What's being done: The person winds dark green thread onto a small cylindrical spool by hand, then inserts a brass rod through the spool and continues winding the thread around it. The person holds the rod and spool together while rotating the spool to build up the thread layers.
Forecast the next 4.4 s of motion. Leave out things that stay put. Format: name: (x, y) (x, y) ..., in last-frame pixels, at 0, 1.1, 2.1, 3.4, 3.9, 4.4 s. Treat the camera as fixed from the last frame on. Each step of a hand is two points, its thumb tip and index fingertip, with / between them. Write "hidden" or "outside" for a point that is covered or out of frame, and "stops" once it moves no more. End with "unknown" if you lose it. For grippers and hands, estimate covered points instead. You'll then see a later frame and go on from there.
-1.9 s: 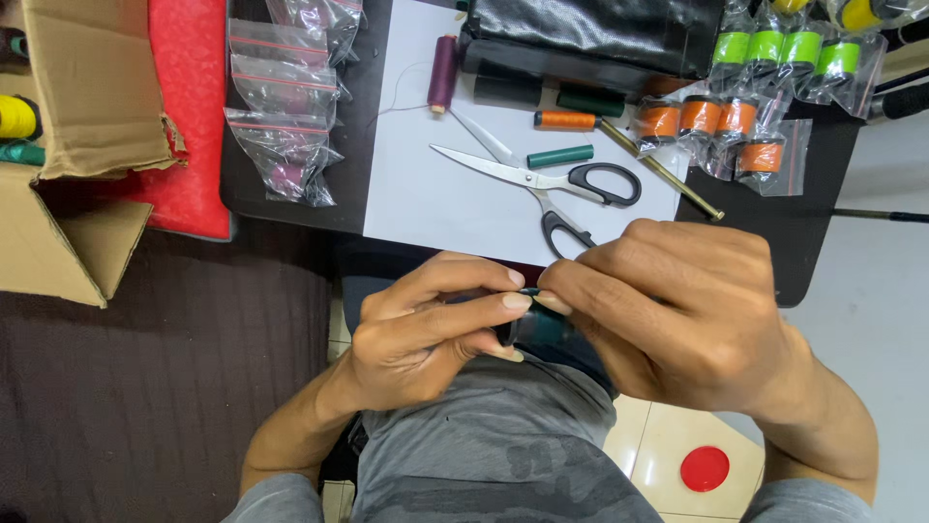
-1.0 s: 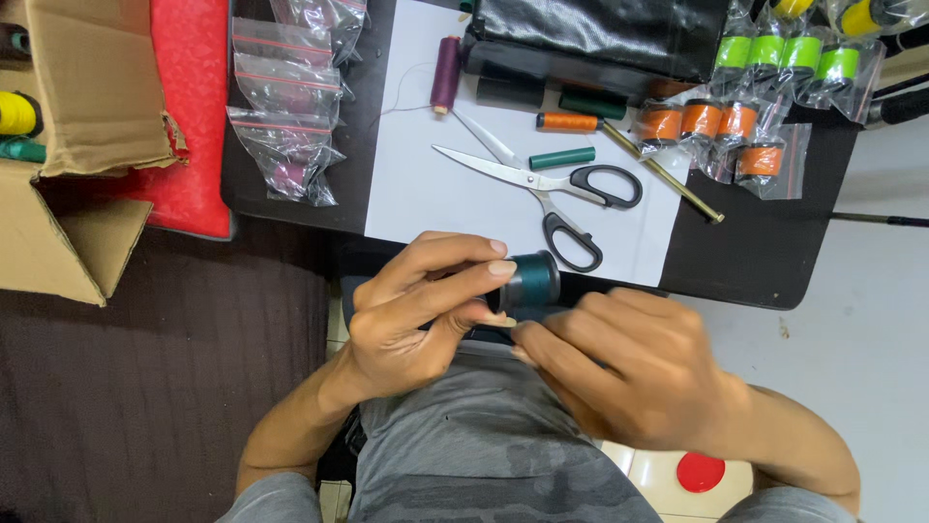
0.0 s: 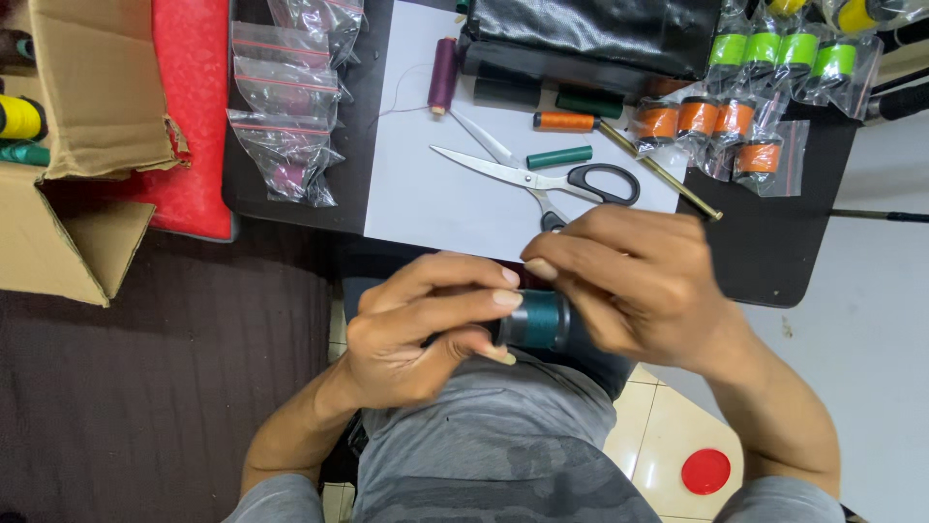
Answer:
black spool of dark green thread: (536, 320) (524, 307) (515, 269) (518, 288) (529, 299) (534, 316)
left hand: (495, 340)/(503, 300) (502, 315)/(507, 283) (479, 302)/(481, 250) (482, 317)/(483, 276) (497, 320)/(498, 289) (512, 330)/(503, 303)
right hand: (549, 252)/(532, 258) (559, 284)/(550, 282) (510, 307)/(516, 309) (521, 296)/(542, 314) (552, 319)/(553, 312) (558, 265)/(541, 263)

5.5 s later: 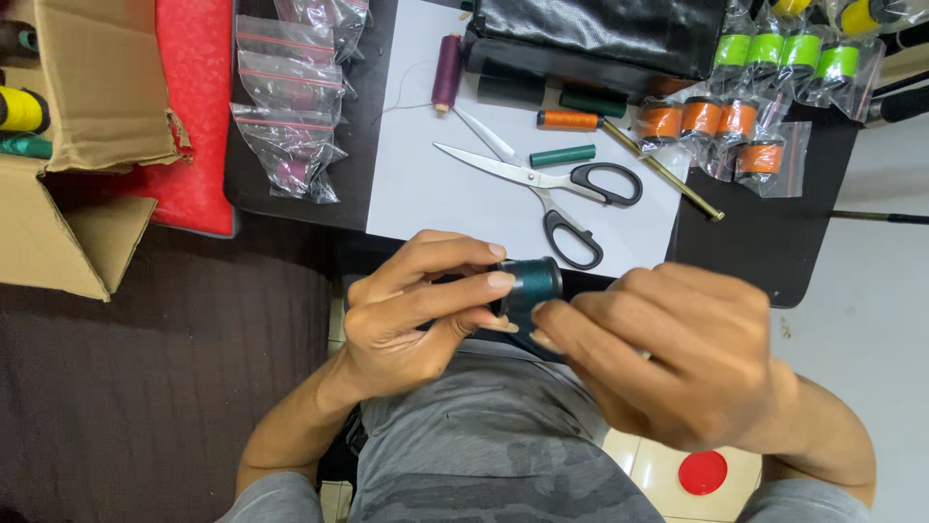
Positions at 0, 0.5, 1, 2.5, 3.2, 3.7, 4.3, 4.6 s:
black spool of dark green thread: (530, 285) (540, 318) (522, 266) (524, 281) (536, 317) (518, 278) (537, 321) (536, 322)
left hand: (500, 308)/(501, 282) (512, 337)/(506, 314) (485, 296)/(490, 257) (489, 307)/(489, 279) (511, 340)/(503, 313) (480, 308)/(483, 275) (507, 339)/(506, 315) (508, 349)/(502, 319)
right hand: (545, 322)/(555, 317) (558, 225)/(548, 234) (518, 335)/(528, 330) (541, 347)/(538, 337) (538, 231)/(530, 241) (501, 337)/(521, 328) (563, 287)/(548, 278) (537, 245)/(524, 257)

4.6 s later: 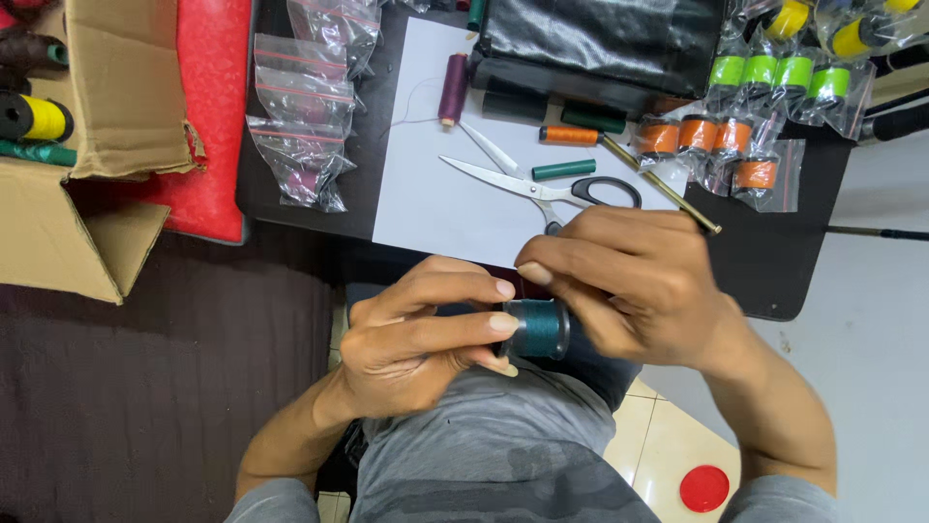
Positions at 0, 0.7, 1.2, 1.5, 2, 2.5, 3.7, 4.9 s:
black spool of dark green thread: (536, 328) (529, 292) (538, 318) (529, 311) (522, 277) (536, 326) (514, 235) (480, 178)
left hand: (508, 355)/(503, 325) (496, 315)/(503, 289) (512, 342)/(512, 314) (496, 335)/(496, 303) (488, 307)/(491, 274) (517, 338)/(513, 317) (485, 247)/(506, 224) (478, 199)/(464, 168)
right hand: (537, 254)/(524, 265) (549, 344)/(549, 335) (565, 253)/(546, 257) (546, 250)/(515, 263) (524, 339)/(531, 335) (563, 290)/(551, 284) (562, 238)/(561, 205) (679, 208)/(684, 203)

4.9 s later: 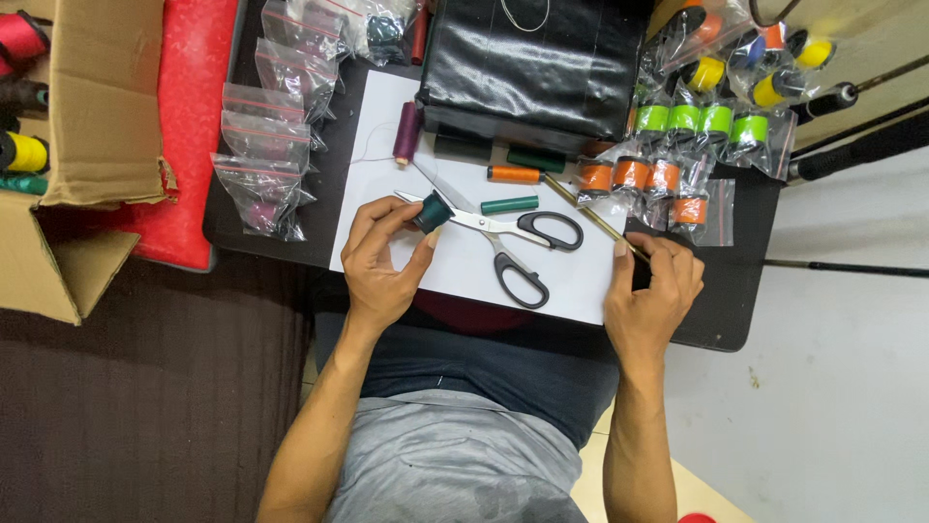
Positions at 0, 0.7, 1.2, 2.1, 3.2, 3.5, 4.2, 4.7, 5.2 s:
black spool of dark green thread: (433, 212) (434, 214) (437, 216) (456, 265) (501, 289) (504, 283) (502, 293) (492, 306) (469, 287)
brass rod: (597, 219) (594, 223) (598, 224) (569, 302) (529, 293) (517, 286) (444, 286) (439, 296) (416, 285)
left hand: (432, 232)/(417, 203) (433, 232)/(421, 203) (434, 235)/(421, 207) (440, 281)/(446, 246) (489, 304)/(496, 261) (491, 294)/(499, 256) (475, 294)/(499, 263) (459, 300)/(493, 274) (441, 290)/(470, 255)
right hand: (625, 243)/(629, 239) (618, 249)/(624, 251) (641, 254)/(628, 245) (655, 335)/(636, 324) (610, 301)/(621, 243) (640, 302)/(638, 228) (483, 369)/(515, 241) (437, 350)/(454, 243) (435, 311)/(453, 252)

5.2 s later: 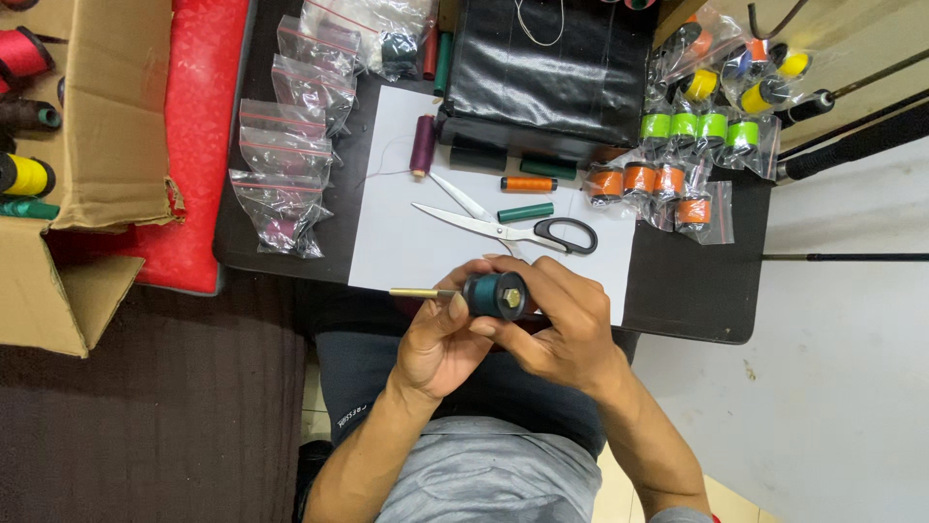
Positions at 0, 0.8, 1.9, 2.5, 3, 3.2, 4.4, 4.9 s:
black spool of dark green thread: (495, 295) (553, 270) (570, 265) (577, 271) (581, 269) (584, 268) (543, 269) (560, 311)
brass rod: (449, 295) (515, 285) (535, 280) (544, 282) (550, 275) (552, 274) (457, 276) (464, 306)
left hand: (463, 300)/(487, 265) (507, 356)/(526, 337) (527, 276)/(556, 259) (536, 283)/(562, 270) (546, 280)/(555, 274) (551, 277)/(558, 272) (511, 274)/(497, 262) (516, 303)/(509, 293)
right hand: (470, 320)/(484, 260) (530, 285)/(548, 271) (577, 276)/(549, 275) (585, 289)/(548, 293) (588, 285)/(551, 294) (591, 283)/(555, 294) (561, 342)/(557, 325) (577, 287)/(567, 279)

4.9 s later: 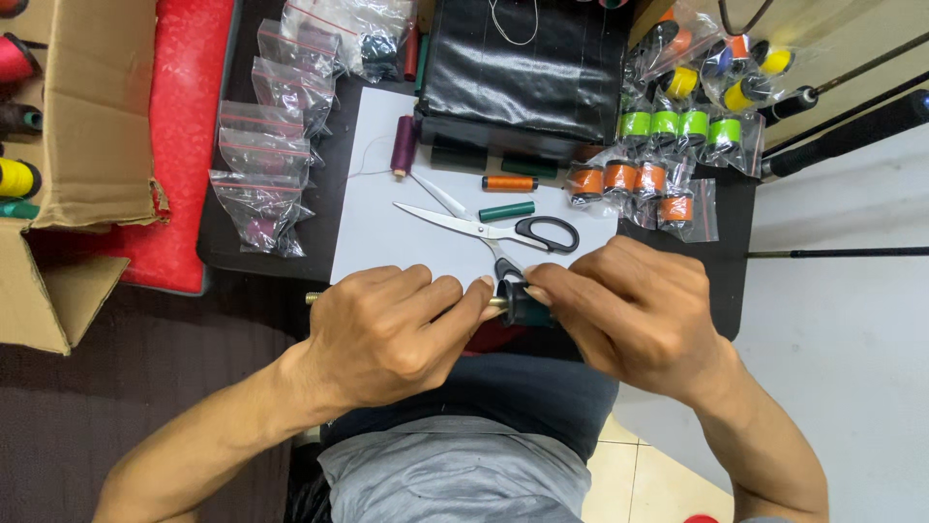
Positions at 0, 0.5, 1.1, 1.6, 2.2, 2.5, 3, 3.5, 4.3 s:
black spool of dark green thread: (531, 305) (530, 318) (511, 266) (525, 309) (531, 326) (531, 324) (517, 279) (534, 323) (536, 327)
brass rod: (436, 301) (428, 314) (413, 274) (418, 306) (422, 320) (419, 322) (409, 287) (422, 319) (424, 324)
left hand: (487, 298)/(481, 288) (483, 316)/(480, 298) (480, 273)/(466, 253) (479, 301)/(471, 289) (474, 315)/(476, 303) (476, 320)/(478, 300) (479, 288)/(466, 263) (478, 315)/(479, 299) (480, 318)/(479, 305)
right hand: (544, 280)/(535, 273) (534, 252)/(528, 249) (502, 340)/(501, 322) (547, 296)/(543, 292) (542, 281)/(541, 274) (531, 267)/(527, 261) (526, 343)/(523, 325) (541, 300)/(545, 292) (542, 279)/(542, 276)

